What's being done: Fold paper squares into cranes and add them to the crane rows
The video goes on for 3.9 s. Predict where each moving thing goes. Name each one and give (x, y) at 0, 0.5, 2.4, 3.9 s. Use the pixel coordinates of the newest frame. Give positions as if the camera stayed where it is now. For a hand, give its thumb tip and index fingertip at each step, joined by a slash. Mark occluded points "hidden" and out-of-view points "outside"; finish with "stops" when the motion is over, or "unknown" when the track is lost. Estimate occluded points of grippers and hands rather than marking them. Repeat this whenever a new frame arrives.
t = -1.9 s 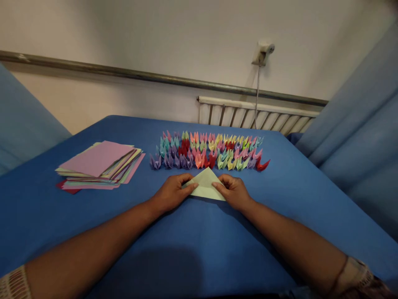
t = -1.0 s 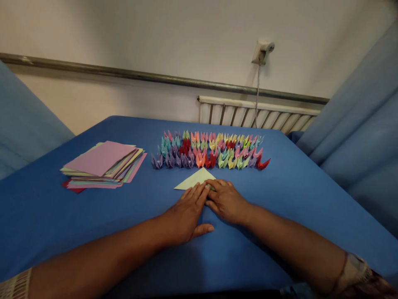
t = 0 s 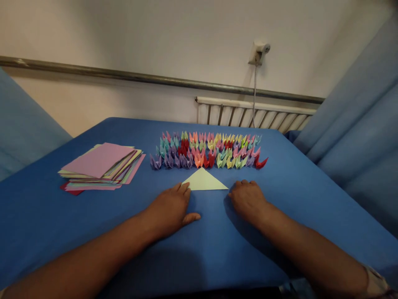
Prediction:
pale green origami paper: (203, 180) (203, 181) (212, 192) (207, 180)
left hand: (200, 215)/(194, 192) (196, 191)/(195, 172) (200, 215)/(208, 209) (215, 225)/(213, 189)
right hand: (229, 193)/(231, 197) (214, 190)/(210, 178) (235, 200)/(219, 188) (202, 213)/(204, 184)

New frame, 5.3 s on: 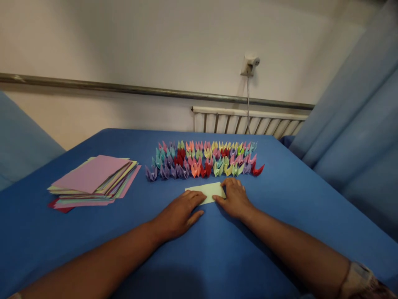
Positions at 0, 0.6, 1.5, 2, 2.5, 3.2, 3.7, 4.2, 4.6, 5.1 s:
pale green origami paper: (207, 193) (205, 193) (202, 216) (202, 214) (196, 209) (199, 199) (196, 199) (198, 194) (197, 199) (198, 196)
left hand: (204, 213)/(210, 200) (197, 204)/(202, 183) (189, 210)/(198, 207) (187, 211)/(193, 210) (180, 212)/(184, 217) (186, 205)/(188, 203) (189, 205)/(196, 185) (210, 239)/(208, 196) (198, 230)/(193, 194) (198, 246)/(200, 208)
right hand: (214, 196)/(221, 186) (214, 195)/(215, 193) (225, 208)/(206, 203) (217, 237)/(202, 198) (218, 212)/(211, 212) (219, 206)/(218, 205) (202, 219)/(199, 191) (197, 225)/(197, 196) (200, 221)/(206, 192) (200, 228)/(199, 209)

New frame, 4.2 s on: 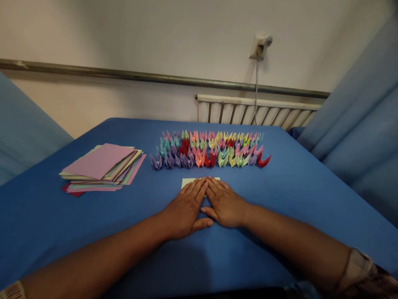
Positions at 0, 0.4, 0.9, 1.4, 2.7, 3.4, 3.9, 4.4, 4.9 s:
pale green origami paper: (201, 183) (201, 188) (201, 184) (201, 187) (200, 167) (208, 178) (211, 181) (208, 178) (205, 180)
left hand: (213, 226)/(211, 185) (201, 216)/(196, 183) (201, 231)/(203, 196) (193, 191)/(192, 174) (193, 170)/(193, 168) (204, 183)/(201, 183) (205, 183)/(198, 183) (203, 180)/(196, 178) (200, 177)/(196, 170)
right hand: (200, 212)/(200, 184) (203, 208)/(209, 181) (203, 215)/(202, 197) (211, 188)/(215, 173) (214, 172)/(216, 175) (206, 182)/(207, 177) (206, 186)/(207, 181) (210, 191)/(206, 178) (208, 181)/(212, 183)

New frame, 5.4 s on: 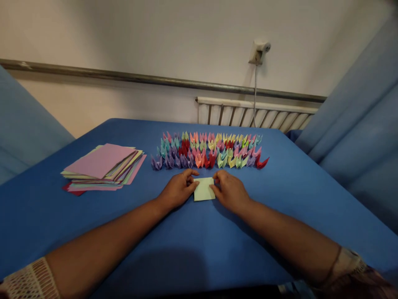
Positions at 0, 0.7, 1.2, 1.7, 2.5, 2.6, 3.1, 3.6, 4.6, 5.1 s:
left hand: (198, 182)/(199, 177) (191, 201)/(204, 191) (197, 193)/(200, 192) (199, 189)/(197, 191) (197, 190)/(199, 191) (200, 194)/(203, 195) (202, 198)/(206, 195) (199, 196)/(205, 190) (205, 206)/(205, 194) (204, 204)/(205, 194)
right hand: (212, 187)/(212, 183) (206, 198)/(207, 190) (206, 200)/(209, 195) (210, 193)/(212, 195) (211, 199)/(206, 202) (212, 199)/(207, 203) (211, 187)/(204, 182) (216, 194)/(208, 194) stops

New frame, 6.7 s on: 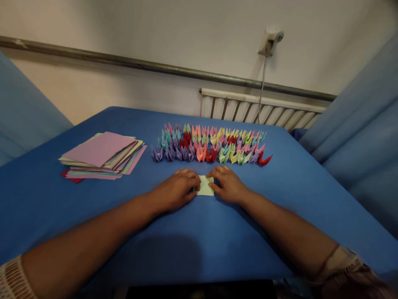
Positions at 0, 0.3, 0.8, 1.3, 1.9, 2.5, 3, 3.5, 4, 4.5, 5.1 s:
pale green origami paper: (205, 185) (201, 188) (205, 192) (198, 187) (199, 186) (198, 183) (198, 184) (199, 184) (196, 185) stops
left hand: (197, 193)/(200, 193) (198, 182)/(199, 185) (203, 195)/(203, 195) (195, 189)/(196, 190) (199, 200)/(199, 198) (194, 193)/(195, 196) (192, 190)/(190, 192) (193, 191)/(196, 193) (188, 198)/(190, 199) (191, 196)/(199, 190) (196, 188)/(200, 177)
right hand: (210, 185)/(206, 178) (209, 196)/(210, 193) (214, 191)/(205, 188) (205, 203)/(203, 192) (202, 199)/(203, 191) (202, 194)/(204, 194) (204, 191)/(204, 191) (204, 194)/(201, 194) (207, 199)/(202, 197) (204, 197)/(203, 196) (205, 190)/(204, 188)

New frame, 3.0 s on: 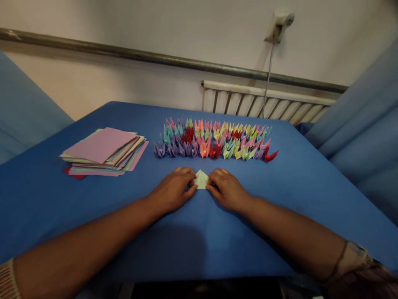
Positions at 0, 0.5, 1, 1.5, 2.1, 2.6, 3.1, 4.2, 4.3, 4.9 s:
pale green origami paper: (201, 180) (202, 180) (199, 181) (201, 181) (198, 181) (203, 174) (208, 181) (211, 183) (213, 181) (212, 187)
left hand: (195, 186)/(194, 188) (197, 187)/(200, 190) (191, 194)/(193, 195) (195, 193)/(202, 186) (199, 184)/(203, 173) (211, 174)/(207, 167) (215, 177)/(211, 175) (213, 176)/(209, 180) (213, 177)/(210, 180) (215, 183)/(209, 184)
right hand: (208, 187)/(208, 187) (208, 191)/(204, 190) (210, 195)/(205, 194) (208, 194)/(206, 193) (208, 187)/(208, 184) (209, 174)/(212, 166) (210, 175)/(213, 176) (211, 175)/(215, 179) (212, 174)/(216, 178) (211, 177)/(215, 182)

